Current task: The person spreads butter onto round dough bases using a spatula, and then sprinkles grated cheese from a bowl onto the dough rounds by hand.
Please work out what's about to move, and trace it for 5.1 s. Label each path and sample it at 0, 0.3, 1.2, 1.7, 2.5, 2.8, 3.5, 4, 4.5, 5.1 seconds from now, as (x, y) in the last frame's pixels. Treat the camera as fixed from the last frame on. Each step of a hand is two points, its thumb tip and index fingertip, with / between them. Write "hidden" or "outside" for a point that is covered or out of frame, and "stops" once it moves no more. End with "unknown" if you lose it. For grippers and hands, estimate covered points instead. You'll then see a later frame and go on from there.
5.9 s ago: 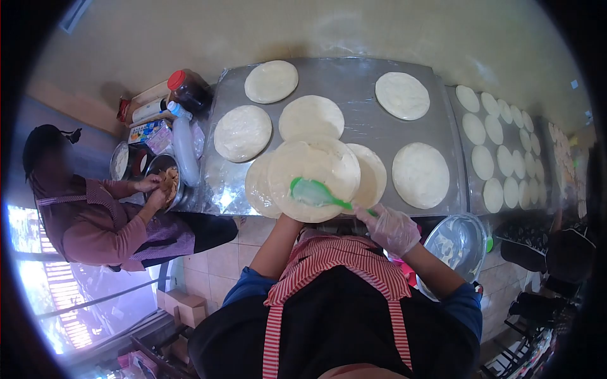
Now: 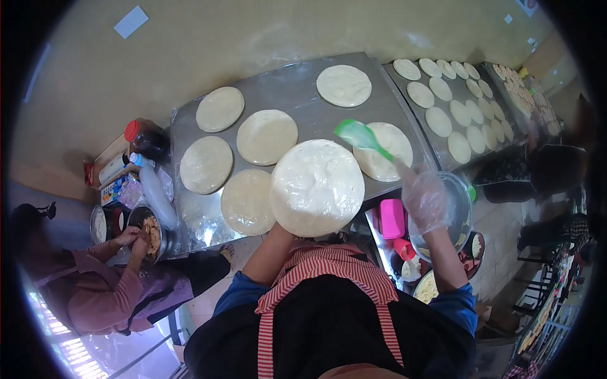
green plastic spatula: (368, 142) (358, 145) (371, 160) (369, 170) (389, 122) (406, 146) (458, 233) (440, 253) (444, 247) (450, 251)
round dough base: (317, 188) hidden hidden hidden (279, 112) (277, 84) (283, 84) stops
right hand: (403, 180)/(396, 167) (396, 177)/(390, 166) (399, 198)/(400, 185) (406, 190)/(402, 177) (414, 152)/(412, 142) (421, 183)/(423, 174) (458, 256)/(465, 252) (448, 261)/(448, 264) (453, 259)/(454, 257) (460, 260)/(458, 259)

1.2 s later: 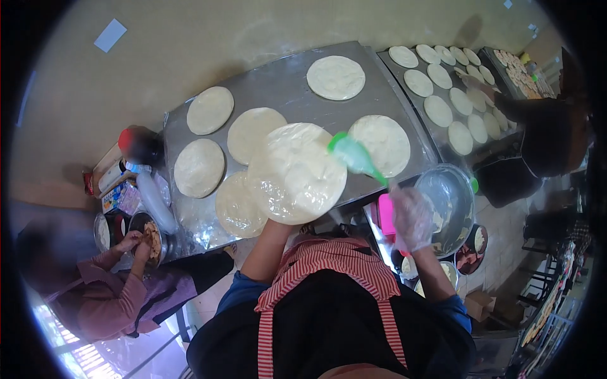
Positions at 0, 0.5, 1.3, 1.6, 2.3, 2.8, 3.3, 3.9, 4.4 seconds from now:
green plastic spatula: (360, 161) (360, 171) (381, 118) (401, 143) (458, 232) (441, 248) (445, 242) (451, 246) (455, 235)
round dough base: hidden hidden (267, 112) (265, 81) (271, 80) stops
right hand: (392, 202)/(392, 188) (401, 191)/(395, 177) (408, 150)/(406, 139) (417, 182)/(419, 173) (458, 256)/(465, 252) (449, 257)/(449, 259) (455, 254)/(455, 252) (461, 256)/(460, 255) (467, 256)/(467, 256)

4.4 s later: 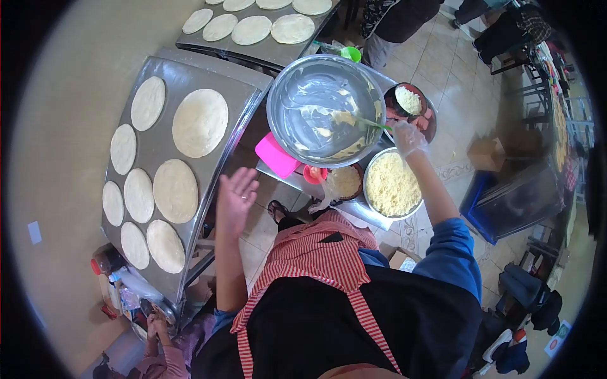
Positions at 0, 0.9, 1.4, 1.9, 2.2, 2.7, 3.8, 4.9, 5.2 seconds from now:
green plastic spatula: (361, 121) (392, 139) (402, 143) (375, 149) (387, 155) (393, 204) (380, 209) (439, 141) (436, 124)
small knife: hidden hidden hidden hidden hidden (327, 202) (442, 214) hidden hidden
left hand: (223, 178)/(245, 171) (271, 175)/(287, 173) (267, 179)/(283, 177) (274, 181)/(289, 180) (278, 191)/(291, 191) (329, 204)/(329, 205) (436, 217)/(439, 218) (363, 206)/(370, 208) (361, 203)/(368, 205)
right hand: (396, 131)/(398, 131) (424, 161)/(418, 148) (430, 166)/(430, 156) (395, 168)/(395, 170) (413, 178)/(410, 176) (415, 238)/(409, 241) (391, 248)/(389, 243) (433, 162)/(429, 162) (426, 140)/(425, 138)

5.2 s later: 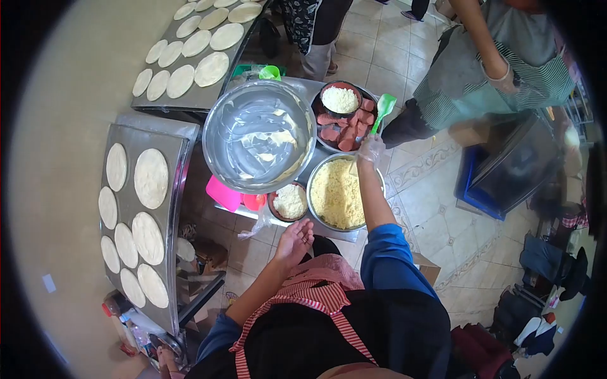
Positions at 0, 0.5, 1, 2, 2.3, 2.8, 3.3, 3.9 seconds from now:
green plastic spatula: (381, 113) (376, 115) (370, 128) stops
metal bowl of grated cheese: (344, 192) (344, 192) (345, 193) (237, 303) (197, 334) hidden hidden hidden
right hand: (370, 133)/(369, 132) (364, 132)/(372, 130) (372, 205)/(378, 202) (280, 319)/(282, 304) (222, 344)/(220, 322) (192, 358)/(181, 351) (189, 344)/(183, 342) (148, 321)/(150, 315)

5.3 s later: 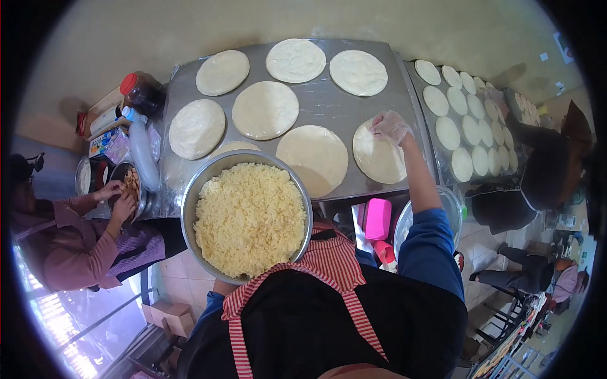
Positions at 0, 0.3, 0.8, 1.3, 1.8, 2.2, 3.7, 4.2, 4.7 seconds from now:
right hand: (372, 128)/(371, 127) (374, 142)/(371, 140) (384, 164)/(384, 161) (394, 148)/(392, 145) (386, 136)/(384, 134) (396, 126)/(395, 124) (412, 143)/(409, 140) (414, 155)/(413, 154) (414, 157)/(411, 156)

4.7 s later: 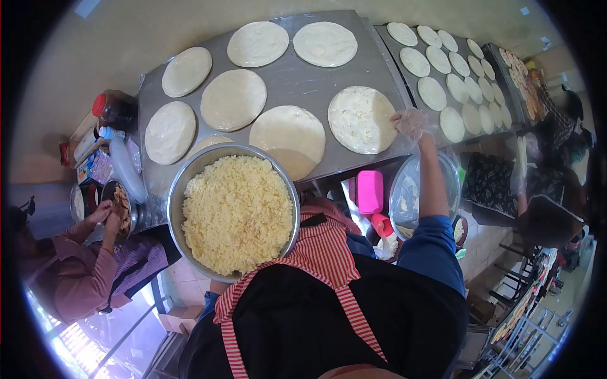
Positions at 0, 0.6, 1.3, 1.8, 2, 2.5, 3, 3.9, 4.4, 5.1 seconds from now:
right hand: (395, 123)/(392, 121) (368, 142)/(366, 138) (346, 124)/(342, 121) (343, 107)/(337, 104) (340, 98)/(336, 95) (351, 90)/(349, 87) (361, 94)/(358, 92) (337, 108)/(332, 107) (250, 223)/(249, 217) (239, 208)/(231, 200)

